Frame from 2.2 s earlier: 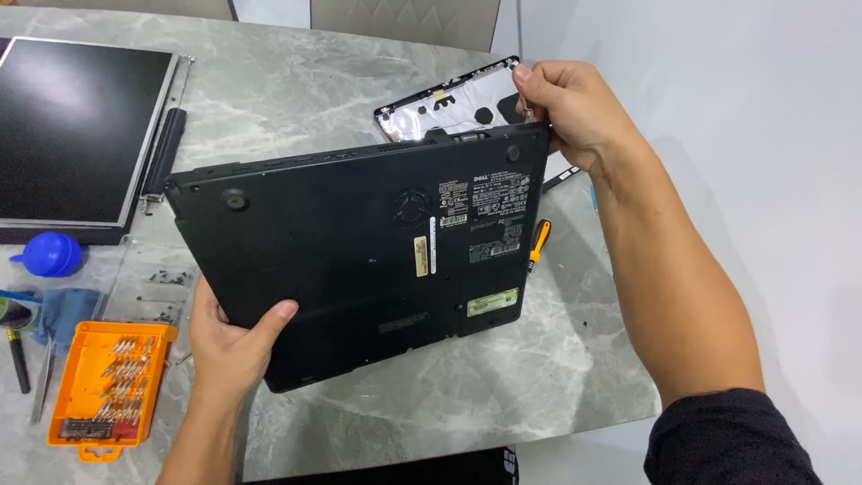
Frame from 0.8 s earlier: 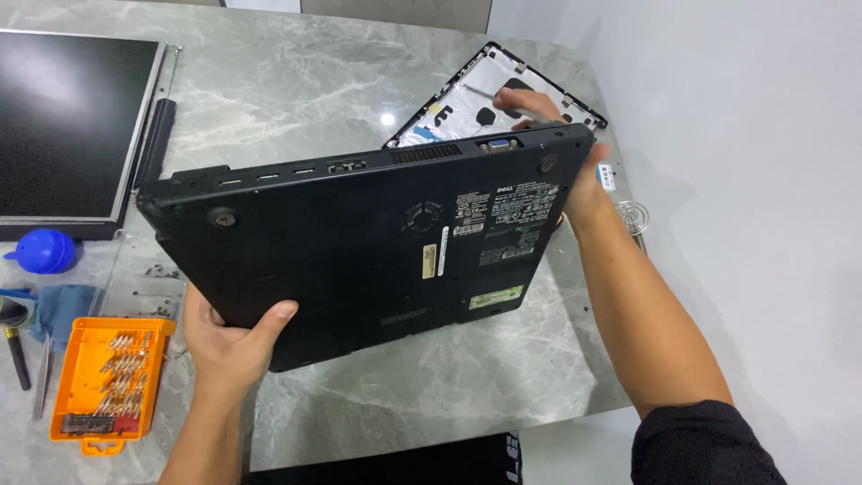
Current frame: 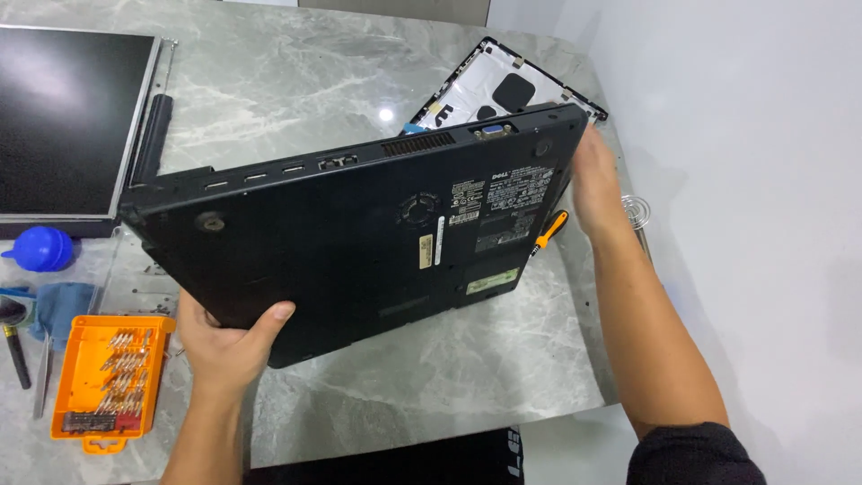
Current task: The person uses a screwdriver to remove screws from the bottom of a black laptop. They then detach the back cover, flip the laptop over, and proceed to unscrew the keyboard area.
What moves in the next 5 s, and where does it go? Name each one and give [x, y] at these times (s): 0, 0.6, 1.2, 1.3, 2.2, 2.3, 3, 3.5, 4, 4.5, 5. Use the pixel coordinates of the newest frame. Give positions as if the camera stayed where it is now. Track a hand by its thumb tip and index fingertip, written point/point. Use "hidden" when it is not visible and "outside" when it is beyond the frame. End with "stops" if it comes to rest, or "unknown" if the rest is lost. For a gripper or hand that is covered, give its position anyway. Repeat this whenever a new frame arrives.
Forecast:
black laptop base with keyboard: [366, 236] [371, 242] [394, 278] [399, 312] [397, 353] [394, 353] [371, 347] [349, 337] [360, 325] [370, 320] [377, 315]
foil-lined laptop screen back cover: [501, 94] [497, 110] [488, 125] [485, 121] [464, 90] [466, 90] [471, 106] [526, 73] [596, 104] [658, 127] [677, 152]
left hand: [281, 308]/[224, 263] [272, 322]/[211, 274] [298, 357]/[272, 319] [277, 381]/[278, 342] [303, 432]/[341, 411] [304, 433]/[343, 411] [299, 424]/[329, 407] [324, 411]/[344, 414] [313, 405]/[366, 391] [319, 416]/[395, 396] [348, 456]/[410, 388]
right hand: [585, 127]/[552, 102] [562, 138]/[573, 131] [579, 151]/[591, 126] [579, 151]/[591, 124] [555, 120]/[569, 72] [557, 120]/[574, 70] [591, 103]/[625, 48] [636, 118]/[709, 68] [648, 195]/[720, 172] [645, 228]/[720, 215] [629, 256]/[698, 254]

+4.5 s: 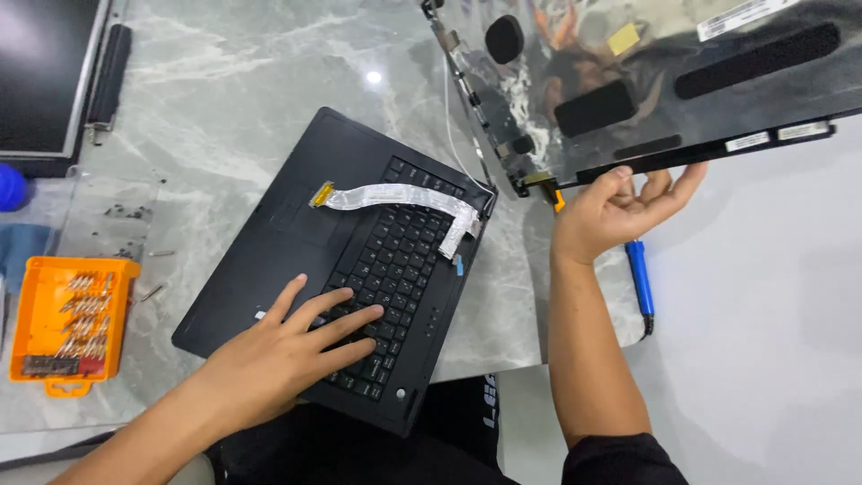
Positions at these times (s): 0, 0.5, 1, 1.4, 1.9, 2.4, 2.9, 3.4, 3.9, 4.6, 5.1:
black laptop base with keyboard: [343, 272] [351, 266] [364, 268] [364, 268] [364, 268] [364, 268] [364, 268] [354, 260] [337, 237] [327, 221] [342, 228]
foil-lined laptop screen back cover: [646, 67] [664, 95] [685, 131] [704, 218] [679, 278] [633, 305] [594, 304] [593, 310] [588, 213] [555, 156] [564, 144]
left hand: [291, 367]/[368, 346] [320, 405]/[383, 339] [490, 153]/[443, 68] [532, 105]/[545, 80] [533, 93]/[549, 72] [465, 85]/[432, 39] [494, 394]/[510, 332] [335, 399]/[381, 337] [355, 376]/[380, 300] [362, 345]/[366, 268] outside
right hand: [628, 182]/[703, 166] [610, 211]/[678, 208] [588, 250]/[635, 259] [530, 280]/[534, 268] [552, 318]/[559, 315] [632, 384]/[664, 368] [700, 469]/[712, 424] [715, 366]/[680, 325] [700, 220]/[665, 184] [657, 130]/[643, 74] [663, 110]/[650, 50]

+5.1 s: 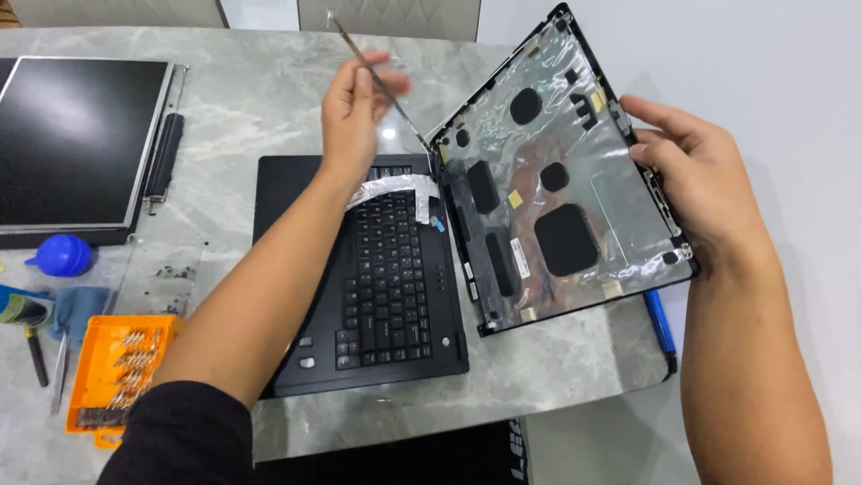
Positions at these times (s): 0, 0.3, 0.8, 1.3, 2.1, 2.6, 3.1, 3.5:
foil-lined laptop screen back cover: [555, 186] [555, 173] [561, 166] [565, 172] [583, 147] [622, 140] [630, 144] [643, 137]
left hand: [363, 70]/[384, 56] [418, 63]/[437, 73] [502, 81]/[509, 98] [531, 112]/[548, 114] [445, 157]/[462, 147] [461, 150]/[462, 166] [471, 144]/[478, 164] [460, 120]/[458, 109]
right hand: [637, 152]/[621, 102] [637, 146]/[623, 96] [638, 144]/[624, 94] [646, 150]/[632, 103] [674, 120]/[653, 61] [711, 96]/[684, 42] [721, 88]/[689, 29] [730, 60]/[685, 10]

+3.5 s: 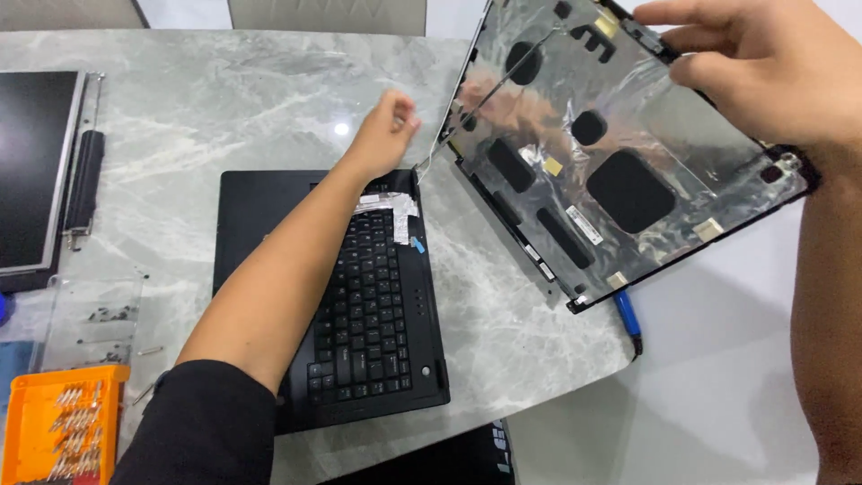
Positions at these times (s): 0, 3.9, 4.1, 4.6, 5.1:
foil-lined laptop screen back cover: [606, 141] hidden [484, 26] [579, 150] [567, 213]
left hand: [419, 124]/[416, 113] [427, 47]/[432, 42] [448, 62]/[456, 65] [466, 95]/[468, 131] [489, 110]/[442, 127]

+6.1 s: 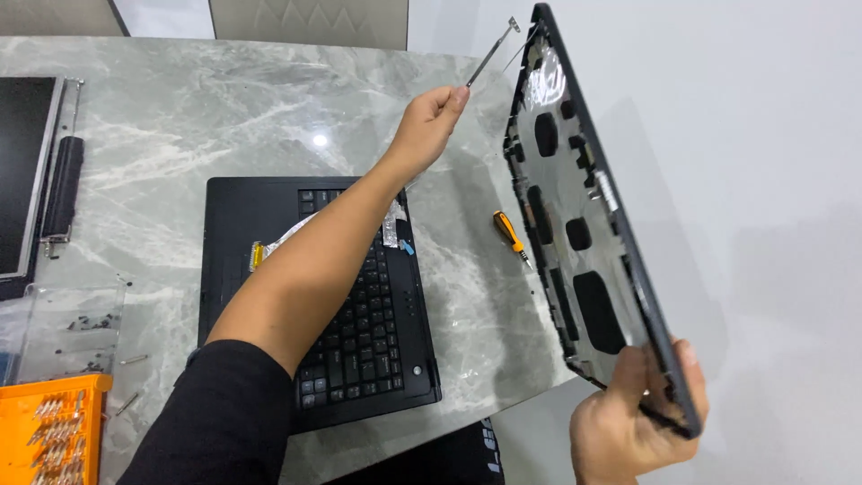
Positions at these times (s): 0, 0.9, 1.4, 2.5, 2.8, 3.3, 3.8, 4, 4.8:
black laptop base with keyboard: [317, 296] [317, 296] [317, 296] [321, 289] [320, 288] [300, 275] [285, 286] stops
foil-lined laptop screen back cover: [586, 229] [549, 237] [539, 239] [529, 246] [531, 239] [494, 231] [458, 219] [457, 218] [440, 212]
left hand: [464, 87]/[440, 121] [456, 123]/[470, 109] [457, 135]/[477, 101] [318, 431]/[291, 365] [322, 438]/[289, 380] [304, 421]/[268, 370] [296, 423]/[259, 372] [301, 414]/[261, 365] [300, 407]/[263, 364]
right hand: [637, 353]/[687, 358] [627, 312]/[641, 293] [615, 308]/[623, 289] [541, 335]/[560, 299] [534, 319]/[564, 294] [502, 299]/[524, 277] [482, 280]/[482, 265] [483, 278]/[482, 266] [478, 296]/[468, 293]

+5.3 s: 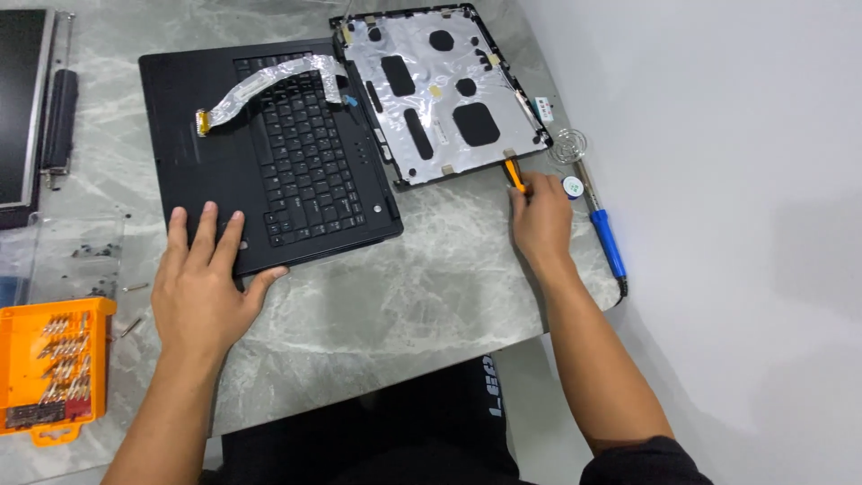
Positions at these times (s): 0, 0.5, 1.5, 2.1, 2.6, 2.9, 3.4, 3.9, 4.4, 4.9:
orange and black screwdriver: [516, 178] [533, 226] [510, 230] [510, 230] [510, 230] [510, 230] [510, 230] [510, 230] [510, 230] hidden
left hand: [282, 267]/[239, 215] [270, 276]/[184, 210] [198, 294]/[88, 255] [186, 299]/[85, 261] [186, 296]/[91, 262] [199, 294]/[140, 263] [203, 293]/[161, 258] [198, 288]/[155, 253] [203, 289]/[158, 253] [201, 294]/[161, 264]
right hand: [515, 190]/[520, 178] [547, 241]/[546, 225] [218, 288]/[162, 285] [174, 306]/[164, 292] [155, 298]/[147, 300] [270, 283]/[228, 243] [365, 235]/[360, 194] [368, 223]/[367, 201] [325, 250]/[304, 217] [130, 254]/[135, 244]

